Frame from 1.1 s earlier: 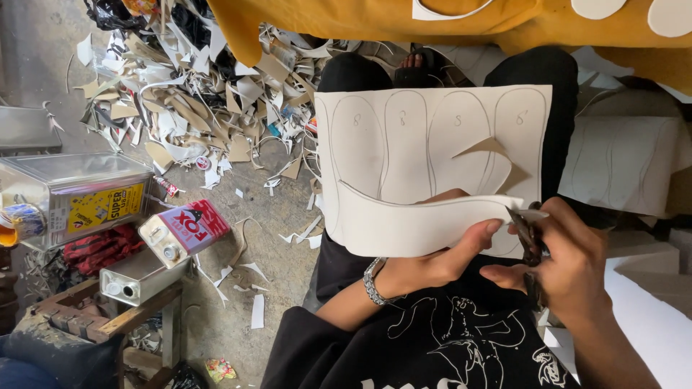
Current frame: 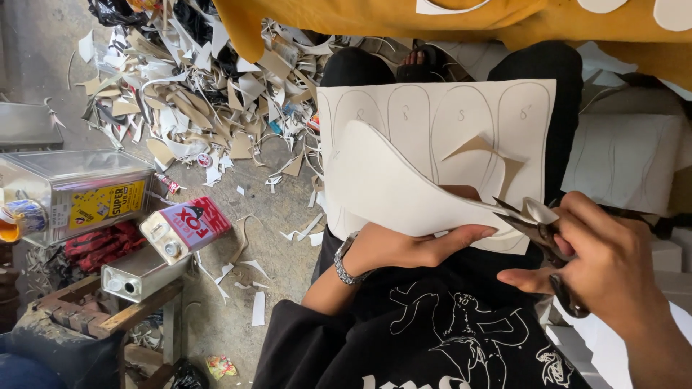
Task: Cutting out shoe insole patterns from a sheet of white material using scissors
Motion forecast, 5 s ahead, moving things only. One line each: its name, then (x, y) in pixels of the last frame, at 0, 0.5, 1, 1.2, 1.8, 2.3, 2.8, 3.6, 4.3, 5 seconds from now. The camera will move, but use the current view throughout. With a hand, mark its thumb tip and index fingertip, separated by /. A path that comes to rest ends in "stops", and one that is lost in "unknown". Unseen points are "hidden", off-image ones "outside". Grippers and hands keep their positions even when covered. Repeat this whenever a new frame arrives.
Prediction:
white insole cutout: (405, 192) (410, 169) (422, 172) (433, 175) (412, 175) (423, 173) (426, 174) (430, 170) (441, 172) (449, 176)
dark metal scissors: (545, 240) (535, 237) (532, 235) (532, 236) (519, 236) (520, 234) (523, 233) (522, 233) (527, 231) (534, 229)
left hand: (481, 238)/(484, 203) (476, 225)/(484, 221) (484, 228)/(491, 218) (474, 222)/(473, 205) (458, 198)/(444, 232) (469, 199)/(455, 231) (475, 206)/(476, 224) (463, 189)/(448, 224) (479, 199)/(481, 211) (486, 207)/(486, 206)
right hand: (498, 277)/(573, 255) (495, 282)/(545, 238) (489, 280)/(544, 235) (488, 273)/(546, 245) (475, 269)/(529, 242) (472, 266)/(530, 237) (472, 266)/(532, 237) (472, 267)/(526, 232) (476, 272)/(523, 219) (479, 265)/(538, 226)

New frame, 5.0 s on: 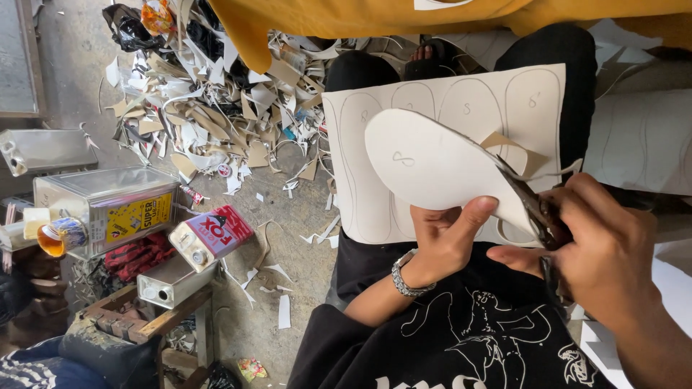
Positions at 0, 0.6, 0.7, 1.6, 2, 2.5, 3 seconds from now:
white insole cutout: (449, 170) (455, 177) (452, 177) (456, 182) (462, 180) (465, 171) (472, 161)
dark metal scissors: (543, 219) (546, 221) (542, 223) (544, 216) (550, 207) (544, 202) (579, 200)
left hand: (489, 199)/(489, 198) (486, 213)/(482, 186) (465, 194)/(458, 184) (480, 190)/(469, 210) (484, 188)/(469, 213) (484, 178)/(471, 203) (492, 168)/(469, 197)
right hand: (486, 259)/(548, 216) (497, 261)/(560, 228) (492, 262)/(555, 230) (491, 254)/(554, 218) (493, 241)/(566, 215) (495, 244)/(548, 197) (528, 221)/(563, 204)

